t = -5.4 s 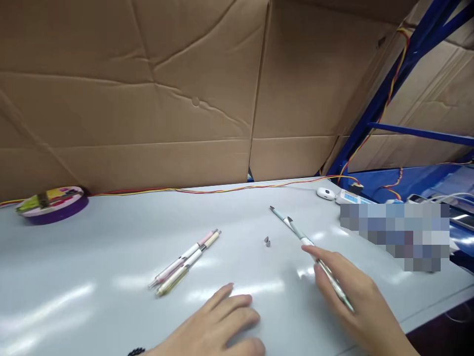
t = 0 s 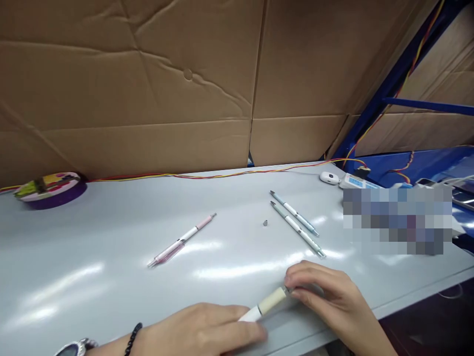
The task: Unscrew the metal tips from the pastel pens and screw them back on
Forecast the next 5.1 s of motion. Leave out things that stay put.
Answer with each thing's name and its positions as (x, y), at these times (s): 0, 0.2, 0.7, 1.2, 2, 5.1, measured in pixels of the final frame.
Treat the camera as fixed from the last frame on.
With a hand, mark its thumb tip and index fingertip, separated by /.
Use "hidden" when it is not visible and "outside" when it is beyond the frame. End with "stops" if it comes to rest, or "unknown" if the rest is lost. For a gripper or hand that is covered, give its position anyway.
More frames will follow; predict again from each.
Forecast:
pastel yellow pen: (250, 316) (240, 292) (240, 298) (240, 301) (241, 304) (248, 333)
metal pen tip: (287, 289) (285, 287) (285, 283) (289, 290) (290, 295) (233, 281)
left hand: outside (247, 328)/(250, 339) (244, 348)/(248, 349) (244, 346)/(242, 354) (246, 346)/(242, 353) unknown
right hand: (292, 288)/(285, 295) (289, 289)/(283, 291) (283, 288)/(279, 289) (288, 310)/(278, 281) (284, 307)/(277, 293) (244, 351)/outside

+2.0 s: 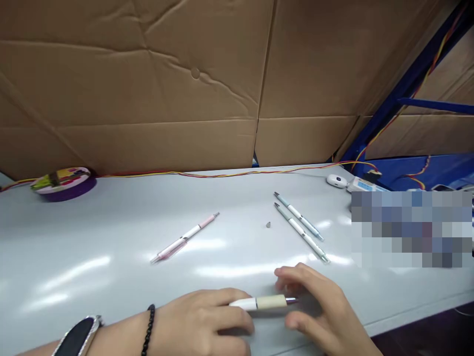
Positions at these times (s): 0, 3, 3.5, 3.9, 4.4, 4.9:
pastel yellow pen: (241, 306) (247, 335) (294, 232) (289, 236) (274, 230) (274, 230)
pastel pink pen: (186, 237) (186, 237) (186, 237) (186, 237) (200, 229) (226, 269)
metal pen tip: (291, 301) (234, 283) (272, 205) (260, 217) (262, 226) (262, 226)
right hand: (284, 312)/(278, 297) (243, 354)/outside (294, 235)/(290, 227) (292, 232)/(288, 225) (271, 228)/(265, 226) (285, 234)/(275, 239)

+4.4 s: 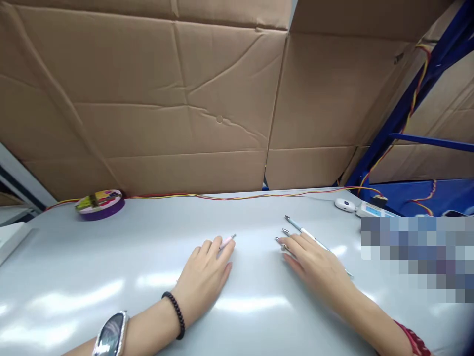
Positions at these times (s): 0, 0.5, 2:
pastel pink pen: (221, 249) (251, 288) (260, 314)
metal pen tip: (283, 249) hidden (295, 316)
left hand: (221, 259)/(233, 245) (247, 290)/(263, 294) (261, 314)/(274, 322)
right hand: (288, 250)/(281, 248) (302, 256)/(293, 261) (293, 320)/(287, 310)

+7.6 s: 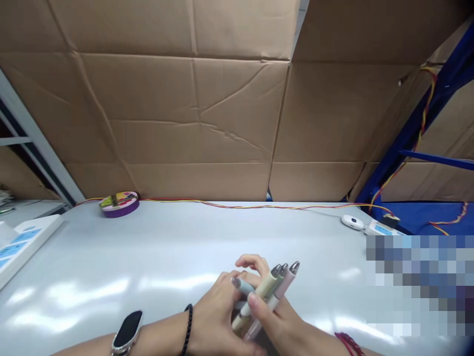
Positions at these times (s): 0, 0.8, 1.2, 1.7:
pastel green pen: (261, 294) (235, 273) (232, 270) (227, 254)
pastel yellow pen: (256, 302) (230, 282) (227, 277) (226, 271)
pastel pink pen: (273, 303) (246, 274) (239, 264) (286, 265)
pastel blue pen: (248, 292) (227, 263) (227, 262) (221, 247)
metal pen tip: (276, 270) (270, 283) (264, 282) (259, 287)
metal pen tip: (295, 267) (280, 273) (298, 269) (319, 264)
left hand: (258, 340)/(265, 297) (231, 282)/(222, 277) (222, 271)/(222, 270) (224, 262)/(227, 237)
right hand: (249, 291)/(232, 295) (273, 247)/(288, 273) (266, 262)/(260, 262) (308, 250)/(317, 270)

